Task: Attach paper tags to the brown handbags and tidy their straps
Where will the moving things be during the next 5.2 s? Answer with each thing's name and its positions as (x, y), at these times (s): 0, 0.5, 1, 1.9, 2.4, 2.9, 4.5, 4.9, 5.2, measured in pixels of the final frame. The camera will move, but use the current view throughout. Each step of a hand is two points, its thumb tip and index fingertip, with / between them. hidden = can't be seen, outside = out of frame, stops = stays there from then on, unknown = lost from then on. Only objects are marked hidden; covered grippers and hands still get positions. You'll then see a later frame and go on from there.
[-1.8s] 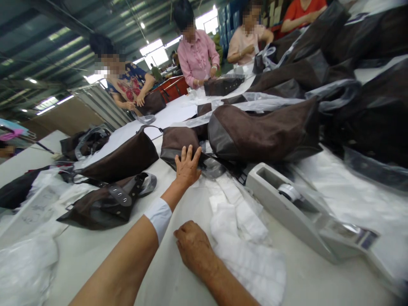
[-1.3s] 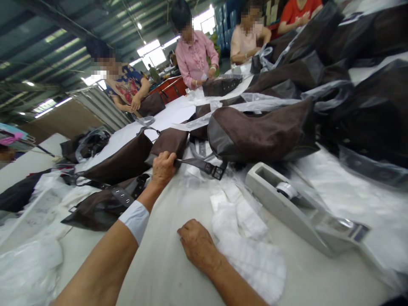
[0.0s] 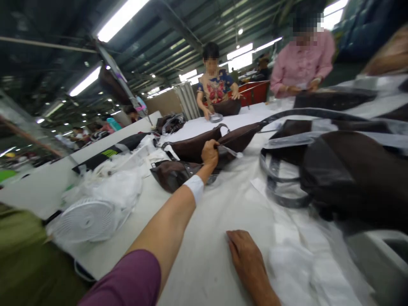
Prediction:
brown handbag with studded strap: (175, 175) (175, 175) (164, 178) hidden hidden (214, 250) (171, 259) (173, 258) (177, 258)
brown handbag with buckle strap: (237, 141) (252, 152) stops
left hand: (215, 149)/(219, 148) (236, 172)/(235, 158) (178, 201)/(174, 191) unknown
right hand: (232, 241)/(225, 237) (231, 239)/(225, 233) (229, 239)/(225, 233) (236, 239)/(238, 220) unknown

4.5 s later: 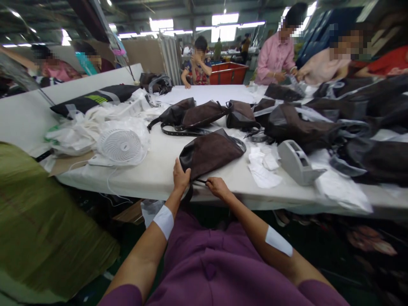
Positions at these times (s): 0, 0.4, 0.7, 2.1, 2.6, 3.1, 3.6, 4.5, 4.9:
brown handbag with studded strap: (210, 152) (213, 152) (216, 151) (219, 147) stops
small translucent white paper tag: hidden hidden hidden (278, 171) (253, 194) (248, 195) (249, 190) (247, 194) (242, 191)
left hand: (189, 170)/(181, 158) (203, 182)/(206, 180) (208, 177)/(210, 178) (212, 175)/(216, 172) (253, 183)/(250, 186) (247, 189)/(246, 192) (235, 186)/(233, 179) (241, 195)/(243, 193) (236, 191)/(239, 193)
right hand: (208, 182)/(207, 186) (207, 184)/(207, 184) (224, 181)/(224, 180) (278, 167)/(277, 170) (260, 183)/(256, 186) (250, 185)/(252, 189) (246, 189)/(251, 193) (245, 191)/(249, 198) (239, 195)/(240, 196)

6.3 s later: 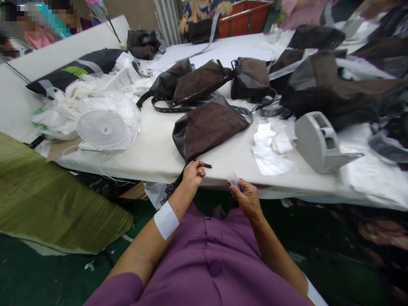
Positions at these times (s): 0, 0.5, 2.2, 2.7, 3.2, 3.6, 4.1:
brown handbag with studded strap: (209, 127) (206, 133) (198, 140) (194, 139) (195, 138) (193, 137) (192, 135)
small translucent white paper tag: (233, 182) (226, 191) (211, 192) (206, 185) (212, 190) (207, 186) (207, 186)
left hand: (202, 162)/(199, 163) (209, 173)/(207, 176) unknown
right hand: (230, 187)/(228, 185) (225, 198)/(224, 195) (207, 179)/(208, 182) (201, 173)/(202, 177) (199, 174)/(201, 177) (199, 169)/(202, 174) (195, 171)/(201, 176)

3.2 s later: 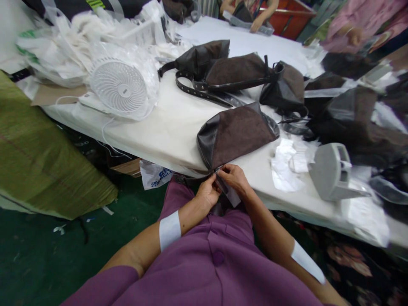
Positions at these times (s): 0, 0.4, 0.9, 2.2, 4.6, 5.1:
small translucent white paper tag: (228, 190) (225, 185) (224, 186) (216, 189) stops
right hand: (220, 172)/(220, 175) (221, 167)/(221, 172) (216, 168)/(220, 173) (218, 174)/(217, 169) (213, 171)/(213, 174) (213, 170)/(210, 173)

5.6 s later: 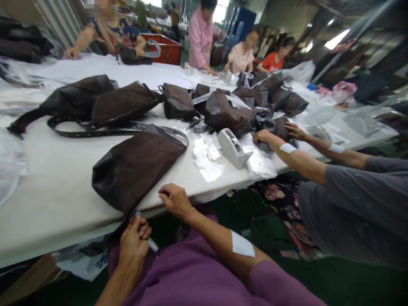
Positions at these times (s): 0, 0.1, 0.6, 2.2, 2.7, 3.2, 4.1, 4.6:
right hand: (162, 194)/(160, 194) (188, 184)/(185, 182) (218, 168)/(216, 166) (247, 142)/(247, 144) unknown

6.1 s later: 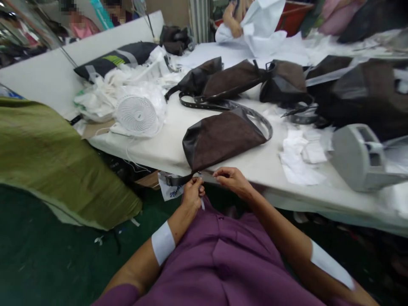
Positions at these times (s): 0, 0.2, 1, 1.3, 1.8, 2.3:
brown handbag with studded strap: (222, 139) (218, 140) (213, 140) (215, 140) (217, 139) (218, 140)
piece of clear tape: (214, 174) (196, 177) (193, 177) (198, 177) (200, 177) hidden
right hand: (218, 180)/(215, 180) (201, 180)/(197, 181) (199, 179)/(193, 177) (204, 180)/(201, 178) (205, 179)/(203, 177) (201, 182)/(202, 180)

